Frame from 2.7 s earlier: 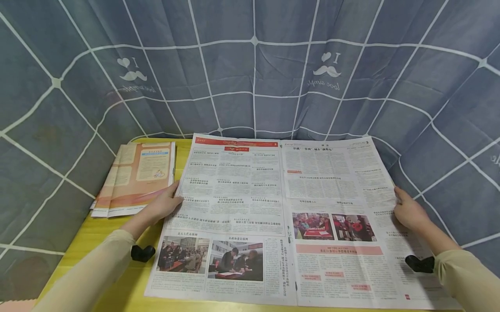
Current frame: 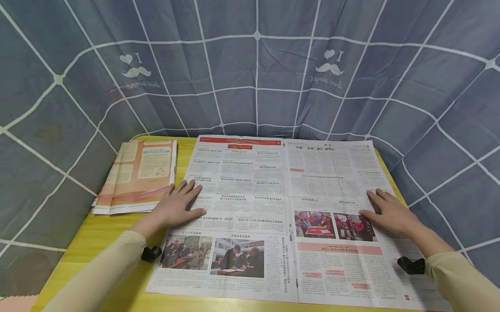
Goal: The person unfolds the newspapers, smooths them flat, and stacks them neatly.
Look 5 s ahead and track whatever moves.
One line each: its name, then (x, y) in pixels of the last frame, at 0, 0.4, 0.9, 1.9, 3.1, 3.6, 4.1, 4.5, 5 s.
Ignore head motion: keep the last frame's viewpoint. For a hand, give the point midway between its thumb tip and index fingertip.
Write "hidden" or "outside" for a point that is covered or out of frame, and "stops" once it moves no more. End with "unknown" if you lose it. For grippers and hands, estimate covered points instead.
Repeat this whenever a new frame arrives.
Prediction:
newspaper with orange back page and red masthead: (140, 173) (140, 173) (140, 173) (140, 173) (142, 174) (141, 175) (142, 173) (144, 168) (175, 160)
left hand: (199, 197) (174, 182) (144, 183) (117, 187) (118, 193) (107, 189) (108, 189) (113, 183) (142, 174)
right hand: (363, 201) (338, 191) (281, 185) (197, 194) (180, 197) (181, 197) (186, 196) (188, 193) (202, 173)

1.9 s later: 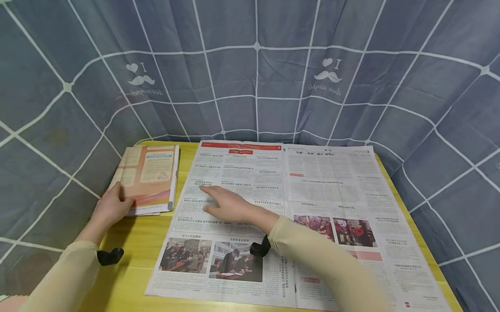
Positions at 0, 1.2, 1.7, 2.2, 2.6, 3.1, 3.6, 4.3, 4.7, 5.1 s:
newspaper with orange back page and red masthead: (143, 178) (144, 177) (143, 178) (144, 176) (146, 171) (176, 163) (198, 163) (214, 165) (224, 166) (243, 172)
left hand: (121, 189) (121, 196) (110, 191) (112, 191) (117, 186) (144, 177) (166, 177) (183, 177) (193, 175) (216, 183)
right hand: (198, 197) (181, 200) (182, 200) (186, 199) (189, 195) (203, 177) (216, 172) (231, 172) (243, 172) (264, 175)

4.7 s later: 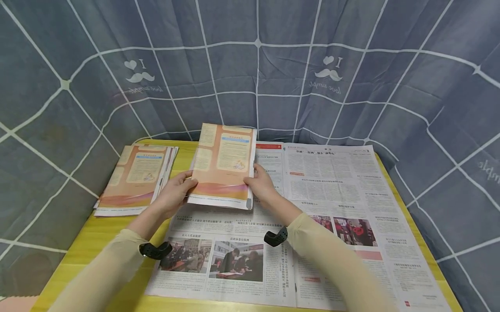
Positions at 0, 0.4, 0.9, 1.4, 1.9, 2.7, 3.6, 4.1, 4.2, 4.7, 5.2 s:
newspaper with orange back page and red masthead: (224, 166) (243, 171) (267, 181) (277, 190) (278, 193) (277, 197) (277, 197) (275, 195) (276, 195) (277, 196) (272, 192)
left hand: (193, 174) (216, 182) (240, 191) (250, 200) (250, 200) (250, 200) (255, 209) (255, 211) unknown
right hand: (243, 171) (264, 175) (287, 185) (297, 195) (298, 196) (298, 198) (300, 196) (296, 198) (295, 200) (298, 210) (282, 204)

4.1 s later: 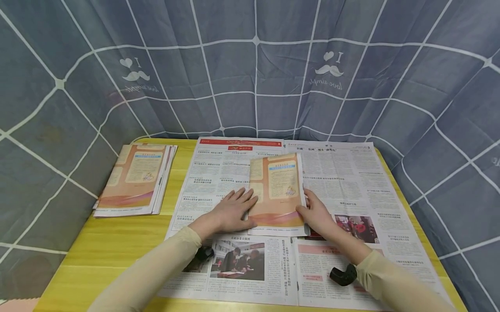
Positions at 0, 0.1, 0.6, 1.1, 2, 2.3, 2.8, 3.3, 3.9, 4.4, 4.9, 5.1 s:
newspaper with orange back page and red masthead: (276, 193) (276, 193) (277, 194) (272, 191) (250, 193) (249, 194) (248, 195) (247, 194) (263, 193) (269, 197) stops
right hand: (297, 197) (296, 198) (299, 208) (283, 203) (236, 206) (277, 186) (304, 179) (296, 184) (313, 188) (320, 191) stops

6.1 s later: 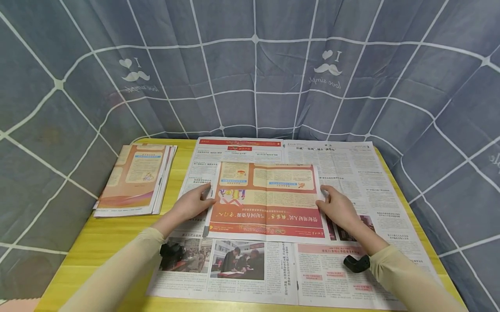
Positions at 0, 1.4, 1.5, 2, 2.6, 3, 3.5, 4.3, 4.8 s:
left hand: (209, 191) (214, 202) (215, 201) (214, 196) (212, 189) (212, 186) (211, 184) (212, 185) (216, 178)
right hand: (317, 193) (299, 204) (299, 203) (305, 194) (326, 181) (311, 193) (309, 193) (307, 181) (309, 174)

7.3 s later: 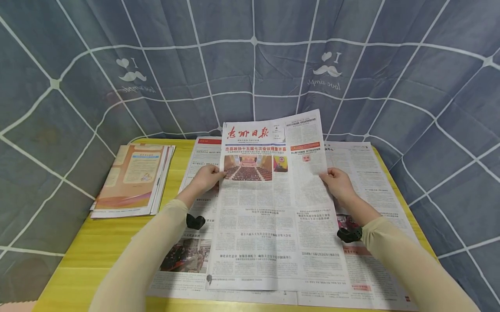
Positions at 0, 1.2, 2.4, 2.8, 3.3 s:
left hand: (219, 177) (222, 175) (281, 203) stops

